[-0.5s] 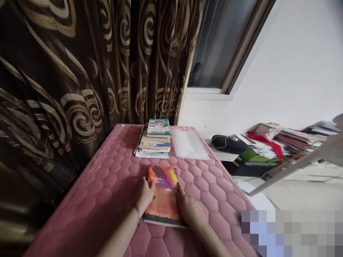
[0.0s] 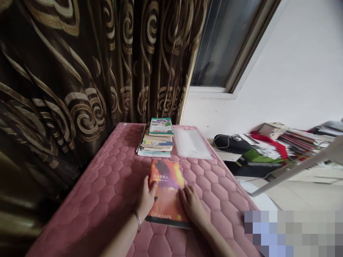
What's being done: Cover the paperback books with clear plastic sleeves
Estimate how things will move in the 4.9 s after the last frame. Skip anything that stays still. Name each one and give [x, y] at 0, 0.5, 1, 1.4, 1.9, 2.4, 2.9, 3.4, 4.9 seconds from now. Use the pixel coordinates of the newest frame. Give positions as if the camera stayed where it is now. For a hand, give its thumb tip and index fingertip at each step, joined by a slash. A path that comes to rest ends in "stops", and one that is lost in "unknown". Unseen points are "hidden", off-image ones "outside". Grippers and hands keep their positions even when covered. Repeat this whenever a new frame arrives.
orange and purple paperback book: [167, 190] [167, 190] [159, 170] [163, 188] stops
clear plastic book sleeve: [168, 190] [168, 190] [157, 163] [163, 187] [165, 186] [164, 188] [164, 183] [161, 154] [162, 162]
left hand: [154, 181]/[150, 176] [154, 177]/[154, 177] [142, 156]/[156, 165] [149, 181]/[147, 175] [158, 194]/[161, 179] [153, 209]/[155, 189] [140, 199]/[147, 191] [148, 159]/[146, 162] [147, 205]/[153, 198]
right hand: [182, 189]/[177, 189] [178, 188]/[174, 192] [177, 178]/[169, 170] [172, 209]/[163, 203] [170, 211]/[162, 201] [187, 211]/[174, 197] [191, 197]/[179, 195] [178, 146]/[176, 145] [182, 208]/[173, 192]

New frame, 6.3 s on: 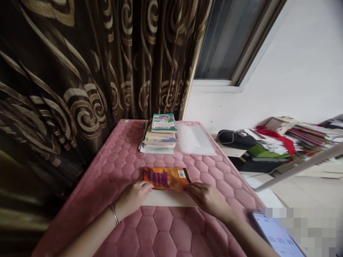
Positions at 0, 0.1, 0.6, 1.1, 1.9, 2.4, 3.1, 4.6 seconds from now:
clear plastic book sleeve: [165, 159] [165, 159] [166, 157] [167, 158] [165, 154] stops
left hand: [148, 188]/[155, 189] [145, 183]/[154, 182] [146, 156]/[144, 156] [152, 158]/[150, 154] [153, 163]/[151, 158] [150, 161]/[147, 157] stops
right hand: [189, 190]/[182, 190] [190, 183]/[184, 184] [157, 176]/[153, 164] [158, 179]/[152, 166] [156, 178]/[151, 167] [180, 163]/[187, 155] [183, 161]/[184, 165] [183, 162]/[186, 166]

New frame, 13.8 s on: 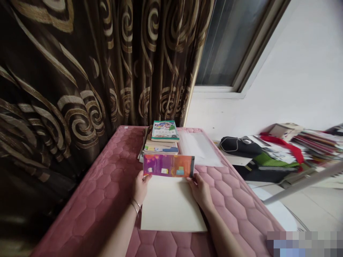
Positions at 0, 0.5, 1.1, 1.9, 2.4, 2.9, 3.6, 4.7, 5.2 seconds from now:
orange and purple paperback book: [170, 191] [170, 191] [173, 193] [171, 196] [169, 216] stops
clear plastic book sleeve: [169, 166] [169, 166] [168, 167] [166, 167] [164, 182] stops
left hand: [152, 175]/[150, 174] [151, 175]/[150, 176] [163, 190]/[163, 183] [174, 237]/[181, 221] [176, 224]/[172, 197] [168, 208]/[163, 189] [163, 189]/[162, 174] [165, 186]/[169, 174] [150, 182]/[146, 173]
right hand: [188, 177]/[190, 181] [187, 177]/[190, 180] [187, 178]/[189, 181] [185, 180]/[189, 185] [184, 190]/[185, 189] [172, 203]/[168, 189] [161, 190]/[162, 177] [164, 178]/[171, 169] [171, 181]/[178, 172]

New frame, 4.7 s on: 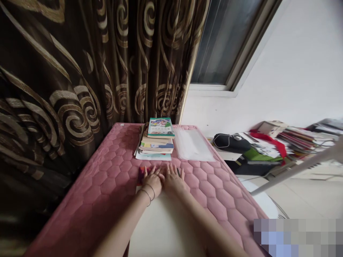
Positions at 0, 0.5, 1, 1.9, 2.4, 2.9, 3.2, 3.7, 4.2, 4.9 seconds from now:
left hand: [161, 181]/[165, 170] [147, 178]/[143, 169] [142, 198]/[139, 189] [141, 198]/[139, 189] [141, 197]/[139, 189] [191, 204]/[180, 186] [193, 203]/[181, 188] [193, 202]/[181, 186] [192, 203]/[181, 188] [179, 252]/[186, 236]
right hand: [160, 173]/[166, 165] [167, 176]/[173, 168] [149, 178]/[156, 171] [137, 176]/[144, 173] [150, 176]/[151, 173] [183, 185]/[180, 186] [179, 176]/[185, 177] [180, 181]/[185, 179] [176, 165]/[181, 167] [170, 173]/[171, 169]

